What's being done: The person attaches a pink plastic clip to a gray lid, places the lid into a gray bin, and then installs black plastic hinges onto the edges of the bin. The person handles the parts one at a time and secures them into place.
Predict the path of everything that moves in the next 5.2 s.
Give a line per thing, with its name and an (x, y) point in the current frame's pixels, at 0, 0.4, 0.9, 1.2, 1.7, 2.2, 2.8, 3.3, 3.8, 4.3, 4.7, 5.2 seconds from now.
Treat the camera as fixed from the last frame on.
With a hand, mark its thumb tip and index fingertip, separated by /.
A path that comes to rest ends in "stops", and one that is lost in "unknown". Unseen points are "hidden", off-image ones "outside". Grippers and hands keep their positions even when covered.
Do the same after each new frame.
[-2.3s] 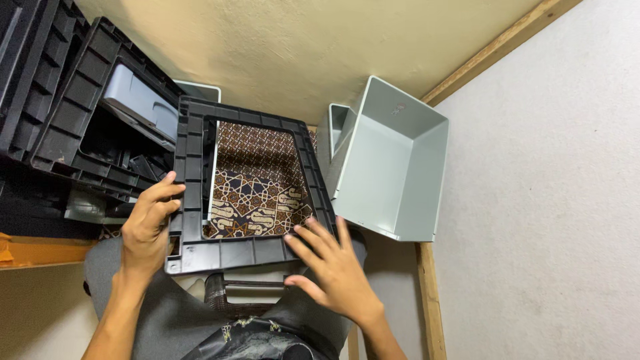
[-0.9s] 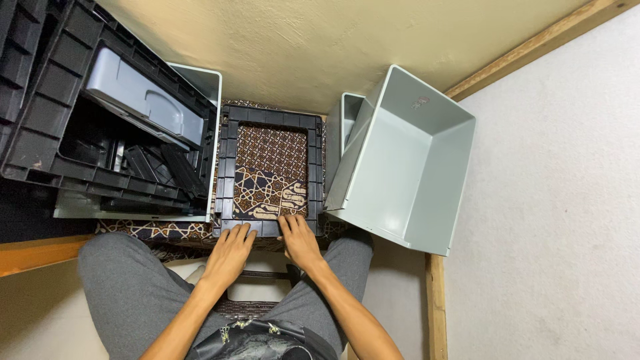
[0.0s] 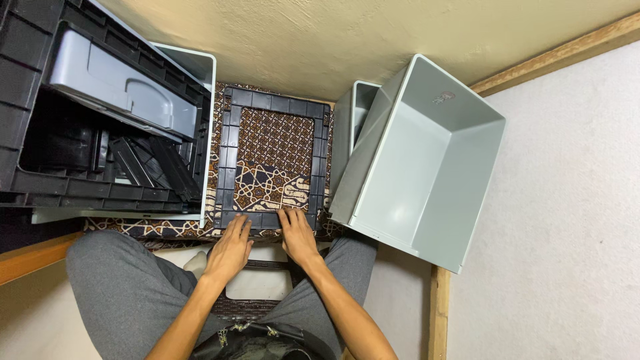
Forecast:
empty gray plastic bin: (418, 168) (418, 168) (418, 168) (418, 168) (418, 168) (413, 155) (408, 157) (374, 144) (297, 144) (290, 153) stops
left hand: (250, 242)/(248, 222) (251, 240)/(248, 220) (251, 240)/(247, 219) (256, 242)/(254, 221) (327, 227)/(325, 200) (382, 203)/(364, 174) (365, 199)/(358, 176) (306, 218)/(301, 189) (225, 229)/(220, 199) (229, 221)/(225, 197) (233, 221)/(226, 197) (233, 224)/(218, 199)
right hand: (288, 235)/(282, 210) (285, 231)/(281, 209) (280, 229)/(280, 208) (285, 231)/(288, 211) (398, 254)/(403, 248) (461, 242)/(475, 234) (465, 240)/(459, 230) (441, 249)/(441, 231) (365, 229)/(366, 215) (348, 221)/(351, 208) (346, 218)/(348, 205) (340, 218)/(350, 207)

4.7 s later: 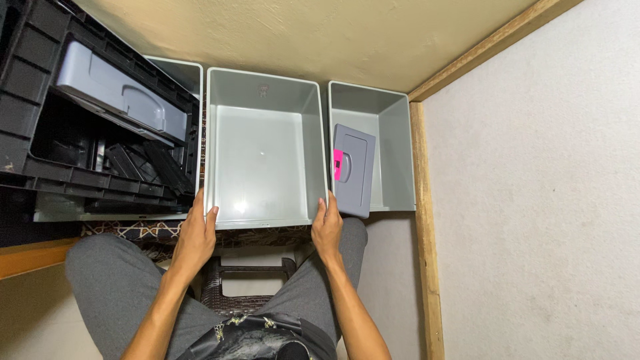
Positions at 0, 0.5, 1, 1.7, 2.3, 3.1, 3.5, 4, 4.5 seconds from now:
left hand: (213, 207)/(205, 186) (213, 212)/(197, 190) (215, 232)/(193, 211) (217, 232)/(204, 221) (215, 224)/(209, 219) (214, 223)/(208, 217) (212, 222)/(210, 220) stops
right hand: (322, 201)/(323, 190) (316, 203)/(325, 193) (309, 219)/(329, 201) (305, 220)/(312, 216) (309, 215)/(313, 212) (306, 215)/(311, 214) (304, 216)/(311, 215) stops

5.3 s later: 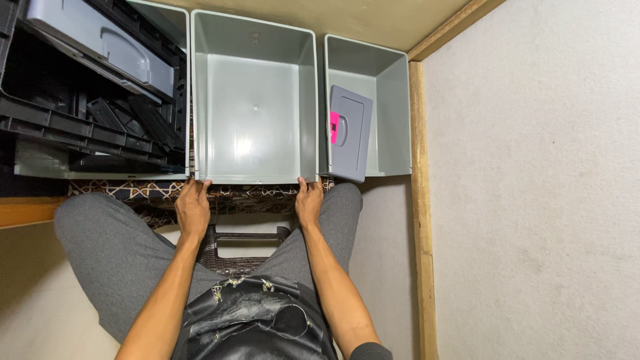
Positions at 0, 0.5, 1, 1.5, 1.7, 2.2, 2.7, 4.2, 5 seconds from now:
left hand: (206, 184)/(207, 184) (209, 184)/(202, 183) (209, 184)/(201, 182) (211, 188)/(201, 182) (209, 188)/(201, 183) (205, 191)/(201, 186) (202, 193)/(198, 186) (221, 189)/(226, 192) (215, 183)/(224, 190)
right hand: (301, 179)/(302, 175) (301, 177)/(303, 175) (301, 179)/(303, 177) (301, 180)/(309, 176) (284, 189)/(290, 195) (235, 195)/(228, 180) (241, 196)/(229, 184) (294, 192)/(291, 187) (288, 188)/(293, 182)

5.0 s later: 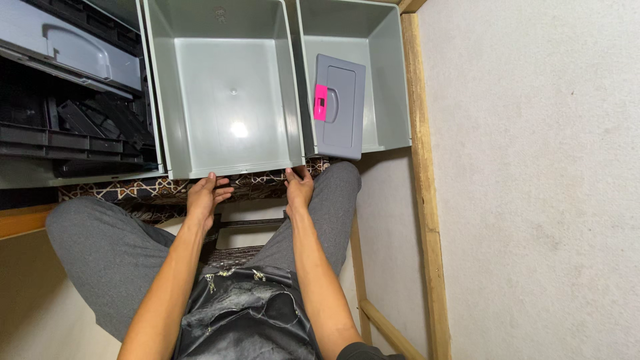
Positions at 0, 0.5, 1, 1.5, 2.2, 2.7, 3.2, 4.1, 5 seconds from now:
empty gray plastic bin: (229, 85) (229, 84) (229, 83) (227, 84) (233, 86) (233, 88) (215, 77) (206, 76) (208, 77)
left hand: (211, 173)/(223, 178) (211, 174)/(218, 176) (214, 177)/(211, 176) (198, 177)/(187, 170) (198, 178)/(190, 179) (204, 181)/(183, 179) (240, 177)/(232, 171) (238, 172)/(251, 156) (243, 173)/(253, 160)
right hand: (289, 170)/(294, 163) (290, 167)/(294, 164) (287, 166)/(294, 162) (286, 167)/(293, 161) (290, 166)/(297, 160) (288, 171)/(297, 163) (274, 185)/(282, 171) (279, 177)/(286, 164) (277, 174)/(282, 167)

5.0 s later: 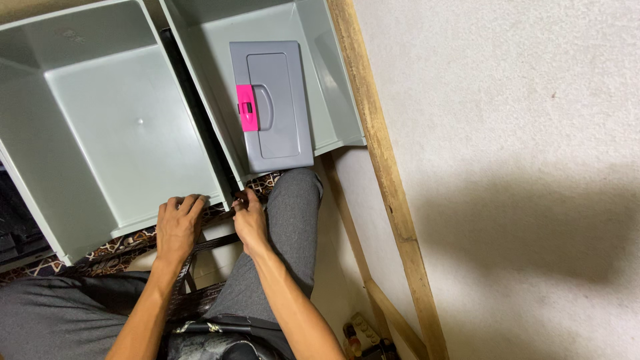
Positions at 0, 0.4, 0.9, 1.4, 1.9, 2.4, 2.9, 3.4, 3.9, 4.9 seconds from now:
empty gray plastic bin: (110, 121) (111, 121) (113, 123) (114, 123) (120, 121) (109, 129) (145, 119) (163, 120) (184, 119) (176, 118)
left hand: (197, 214)/(204, 196) (196, 214)/(203, 196) (199, 215)/(203, 197) (202, 213)/(205, 198) (192, 212)/(197, 196) (194, 218)/(195, 203) (188, 221)/(188, 202) (190, 237)/(194, 226) (175, 237)/(192, 223) (166, 236)/(178, 234)
right hand: (237, 204)/(243, 190) (237, 204)/(239, 190) (238, 208)/(243, 187) (239, 206)/(243, 189) (242, 209)/(252, 191) (240, 201)/(245, 182) (227, 217)/(237, 209) (201, 228)/(183, 214) (187, 233)/(173, 223) (186, 232)/(172, 223)

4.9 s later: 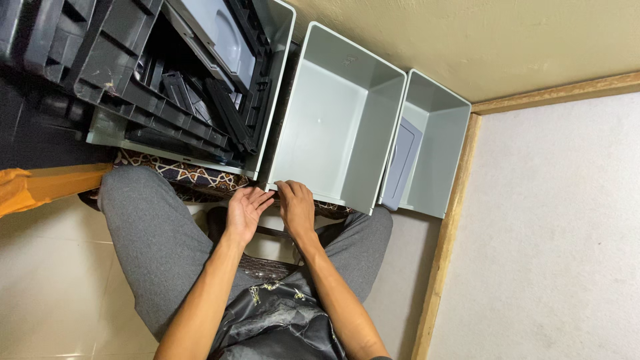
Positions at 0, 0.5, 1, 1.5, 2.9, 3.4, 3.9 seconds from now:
left hand: (248, 187)/(258, 191) (246, 187)/(256, 191) (254, 202)/(258, 201) (282, 173)/(284, 146) (237, 167)/(236, 148) (232, 164)/(236, 145) (233, 162)/(236, 140)
right hand: (281, 194)/(278, 182) (282, 195)/(278, 181) (304, 196)/(311, 181) (367, 188)/(384, 168) (256, 163)/(260, 139) (245, 151)/(249, 138) (258, 149)/(264, 138)

